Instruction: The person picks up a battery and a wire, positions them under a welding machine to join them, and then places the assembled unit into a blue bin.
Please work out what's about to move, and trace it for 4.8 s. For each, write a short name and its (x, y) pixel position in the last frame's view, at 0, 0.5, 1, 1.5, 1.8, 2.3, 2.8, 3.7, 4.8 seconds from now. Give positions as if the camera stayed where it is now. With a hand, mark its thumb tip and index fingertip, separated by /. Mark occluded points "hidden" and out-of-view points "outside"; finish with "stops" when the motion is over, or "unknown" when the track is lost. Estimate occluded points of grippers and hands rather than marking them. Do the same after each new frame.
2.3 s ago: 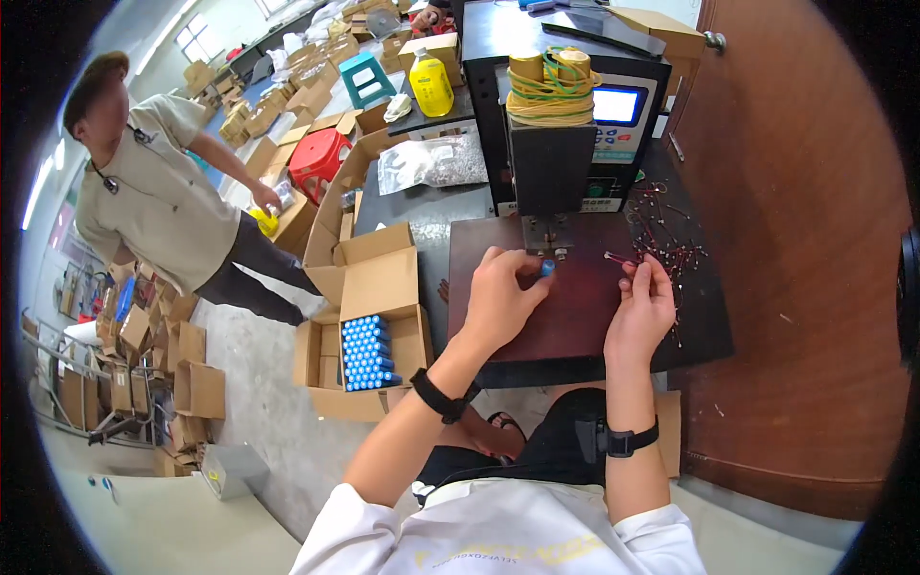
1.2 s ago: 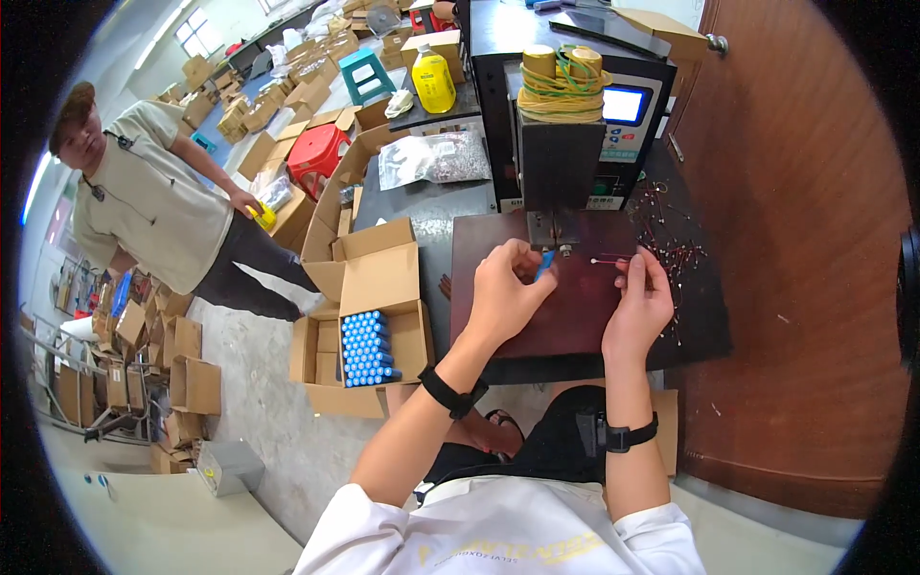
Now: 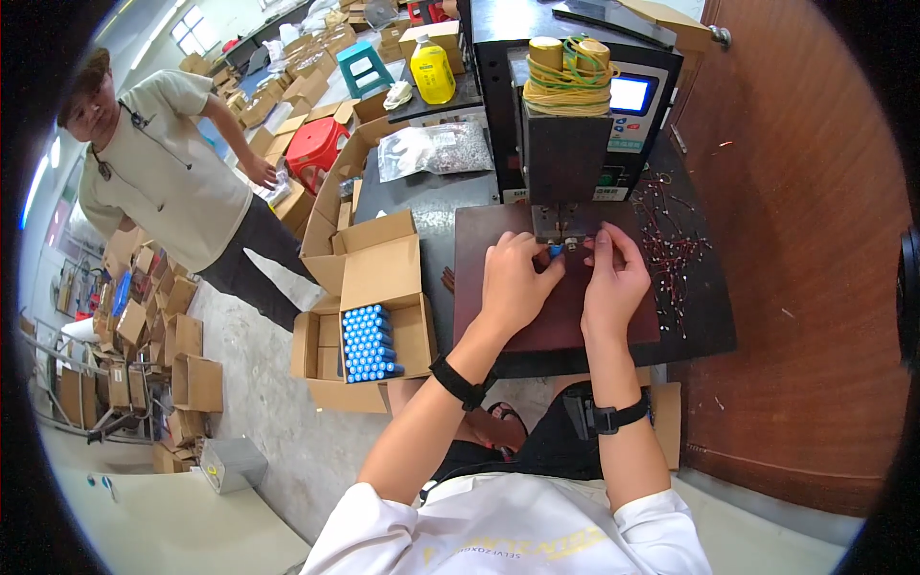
blue cylindrical battery: (555, 252) (686, 323) hidden hidden hidden hidden hidden hidden hidden
short red wire: (579, 244) (704, 325) hidden hidden hidden hidden hidden hidden hidden
short red wire: hidden (708, 314) (716, 355) (628, 299) (613, 288) (617, 279) (616, 282) (614, 277) (577, 255)
blue cylindrical battery: hidden hidden hidden hidden hidden hidden (502, 290) (554, 253) (556, 251)
left hand: (559, 262)/(548, 259) (489, 309)/(488, 289) (385, 325)/(378, 312) (403, 373)/(390, 368) (398, 380)/(385, 381) (382, 379)/(382, 372) (490, 309)/(500, 283) (554, 266)/(539, 255) (554, 265)/(541, 250)
right hand: (603, 233)/(602, 224) (725, 323)/(725, 309) (726, 369)/(728, 365) (642, 308)/(647, 301) (628, 295)/(632, 289) (635, 289)/(638, 284) (637, 288)/(637, 284) (636, 283)/(635, 277) (595, 263)/(594, 258)

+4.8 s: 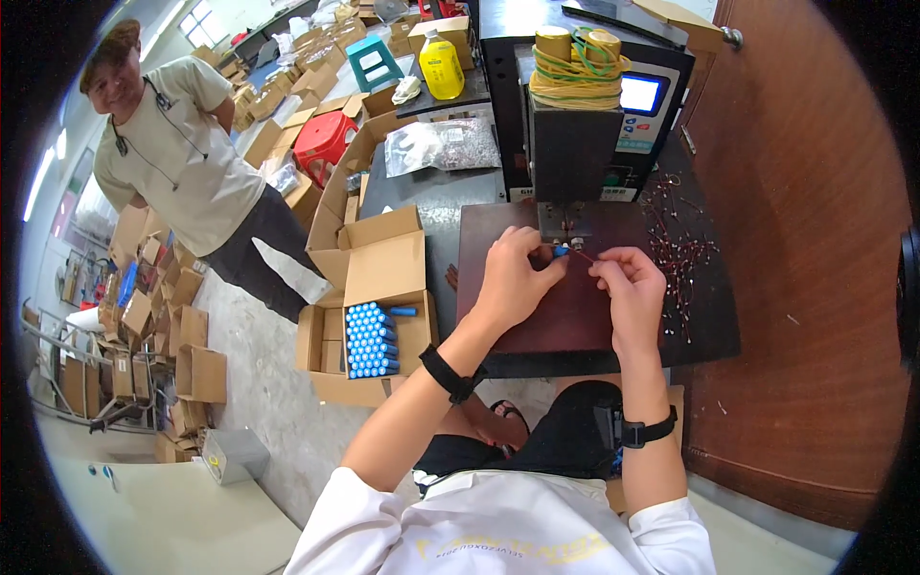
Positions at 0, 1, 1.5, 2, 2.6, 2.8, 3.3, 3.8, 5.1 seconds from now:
short red wire: (582, 254) (583, 260) (640, 333) hidden hidden hidden hidden hidden hidden
blue cylindrical battery: (561, 250) (562, 251) (625, 328) hidden hidden hidden hidden hidden hidden
left hand: (559, 264)/(546, 249) (561, 262)/(544, 258) (545, 278)/(553, 263) (536, 276)/(544, 271) (534, 271)/(541, 267) (535, 272)/(541, 267) (534, 274)/(542, 270) (540, 273)/(547, 269) (558, 290)/(566, 280)
right hand: (600, 264)/(599, 258) (598, 264)/(595, 259) (652, 343)/(655, 335) (704, 399)/(705, 399) (669, 305)/(676, 309) (686, 300)/(689, 297) (664, 282)/(666, 284) (649, 284)/(655, 285) (693, 331)/(691, 332)

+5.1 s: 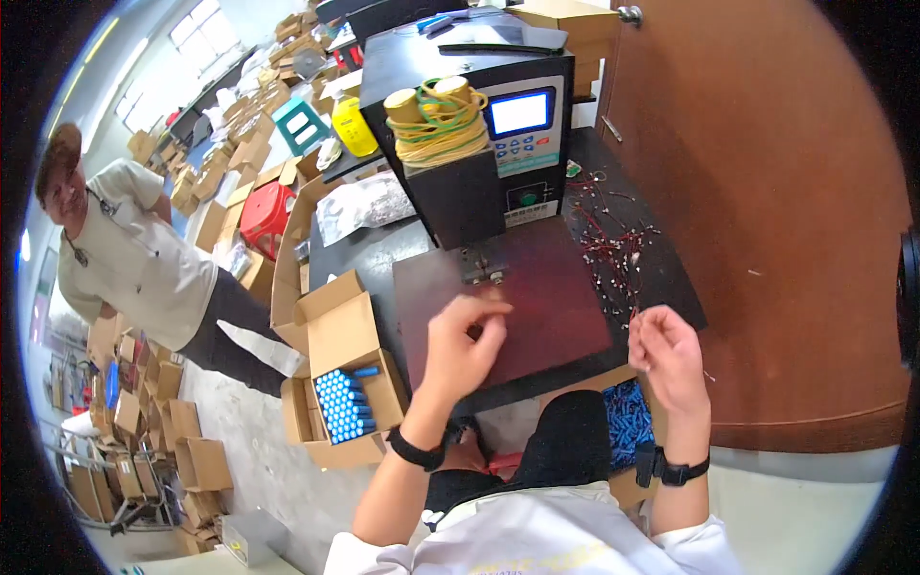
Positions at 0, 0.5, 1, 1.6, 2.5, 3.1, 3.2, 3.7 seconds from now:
blue cylindrical battery: (367, 372) (367, 372) (367, 372) (407, 343) (486, 287) (494, 283) stops
short red wire: (634, 315) (533, 372) (544, 368) (574, 287) (565, 285) (561, 283) (560, 283) (568, 276)
left hand: (499, 320)/(506, 307) (536, 383)/(541, 380) (529, 390)/(530, 378) (373, 371)/(372, 375) (491, 300)/(471, 292) (500, 292)/(481, 294) (501, 291)/(483, 288) (502, 289)/(479, 284)
right hand: (644, 324)/(643, 324) (564, 370)/(561, 370) (559, 361)/(558, 356) (594, 286)/(594, 280) stops

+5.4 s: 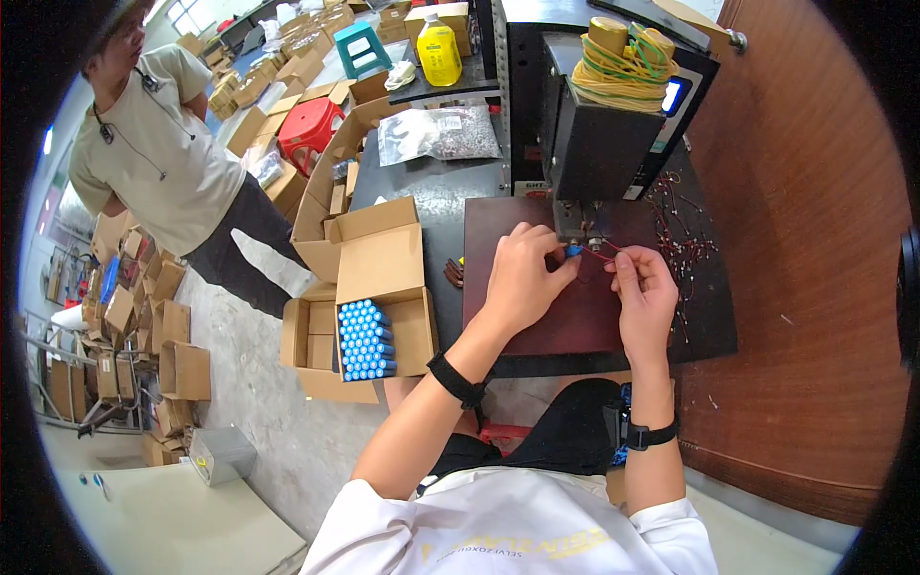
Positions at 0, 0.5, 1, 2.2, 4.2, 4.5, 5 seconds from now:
blue cylindrical battery: hidden (572, 253) (598, 255) hidden hidden hidden hidden
short red wire: (598, 254) (602, 256) (623, 263) hidden hidden hidden hidden
short red wire: (614, 246) (611, 251) hidden (714, 392) (611, 292) (618, 282) (583, 256)
right hand: (621, 255)/(617, 254) (630, 265)/(627, 263) (640, 274)/(640, 273) (723, 397)/(721, 393) (619, 299)/(623, 305) (625, 295)/(626, 298) (593, 268)/(595, 270)

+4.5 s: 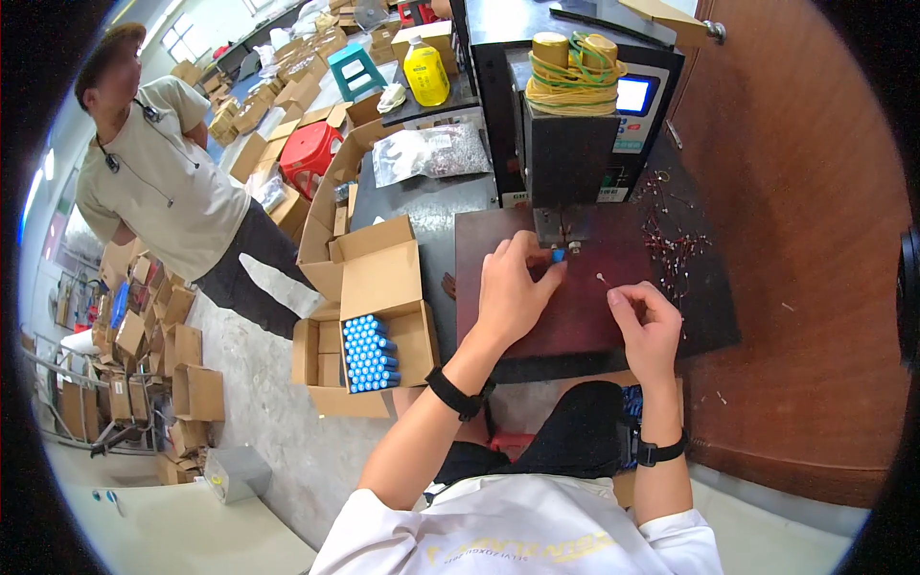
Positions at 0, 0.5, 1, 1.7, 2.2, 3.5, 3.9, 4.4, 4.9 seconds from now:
short red wire: (607, 283) (570, 261) (571, 260) (558, 262) (590, 284) hidden hidden hidden hidden
blue cylindrical battery: (558, 256) (556, 258) (559, 257) (542, 256) (580, 279) hidden hidden hidden hidden
pair of red wires: hidden hidden hidden hidden hidden hidden (669, 310) (684, 305) (721, 297)
left hand: (560, 267)/(544, 258) (559, 269)/(545, 266) (561, 270)/(552, 262) (551, 270)/(542, 263) (546, 284)/(550, 269) (530, 283)/(539, 278) (534, 283)/(540, 277) stops
right hand: (614, 296)/(615, 298) (580, 271)/(583, 273) (576, 265)/(581, 267) (567, 271)/(572, 270) (607, 296)/(610, 296) (691, 295)/(693, 299) (671, 317)/(677, 312) (690, 309)/(692, 311) (722, 315)/(725, 311)

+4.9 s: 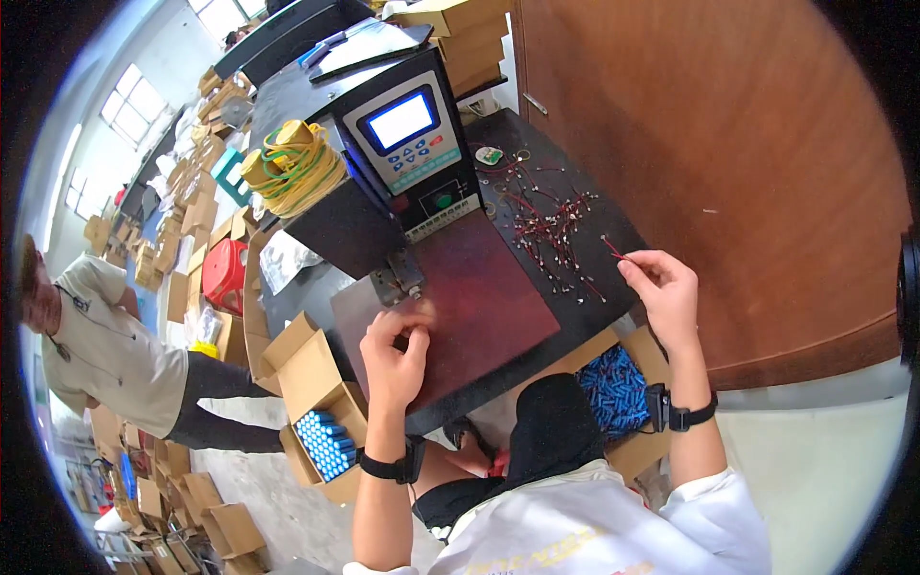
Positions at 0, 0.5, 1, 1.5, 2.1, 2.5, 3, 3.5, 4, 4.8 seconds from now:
pair of red wires: (614, 250) (590, 324) (541, 368) (510, 343) (491, 284) (499, 283) (503, 285) (503, 283) (502, 283) (463, 301)
blue cylindrical battery: hidden hidden hidden hidden hidden (363, 367) (413, 316) (428, 295) stops
left hand: (420, 329)/(425, 320) (473, 344)/(472, 328) (522, 366)/(526, 362) (468, 399)/(464, 384) (343, 426)/(339, 423) (352, 381)/(345, 376) (416, 329)/(405, 313) (432, 309)/(416, 306) (432, 308)/(416, 306) (435, 308)/(425, 308)
right hand: (624, 267)/(626, 261) (589, 343)/(596, 335) (548, 371)/(554, 364) (528, 341)/(532, 337) (512, 286)/(516, 278) (522, 293)/(522, 286) (526, 293)/(526, 290) (524, 293)/(524, 288) (524, 290)/(526, 284) (480, 302)/(486, 294)

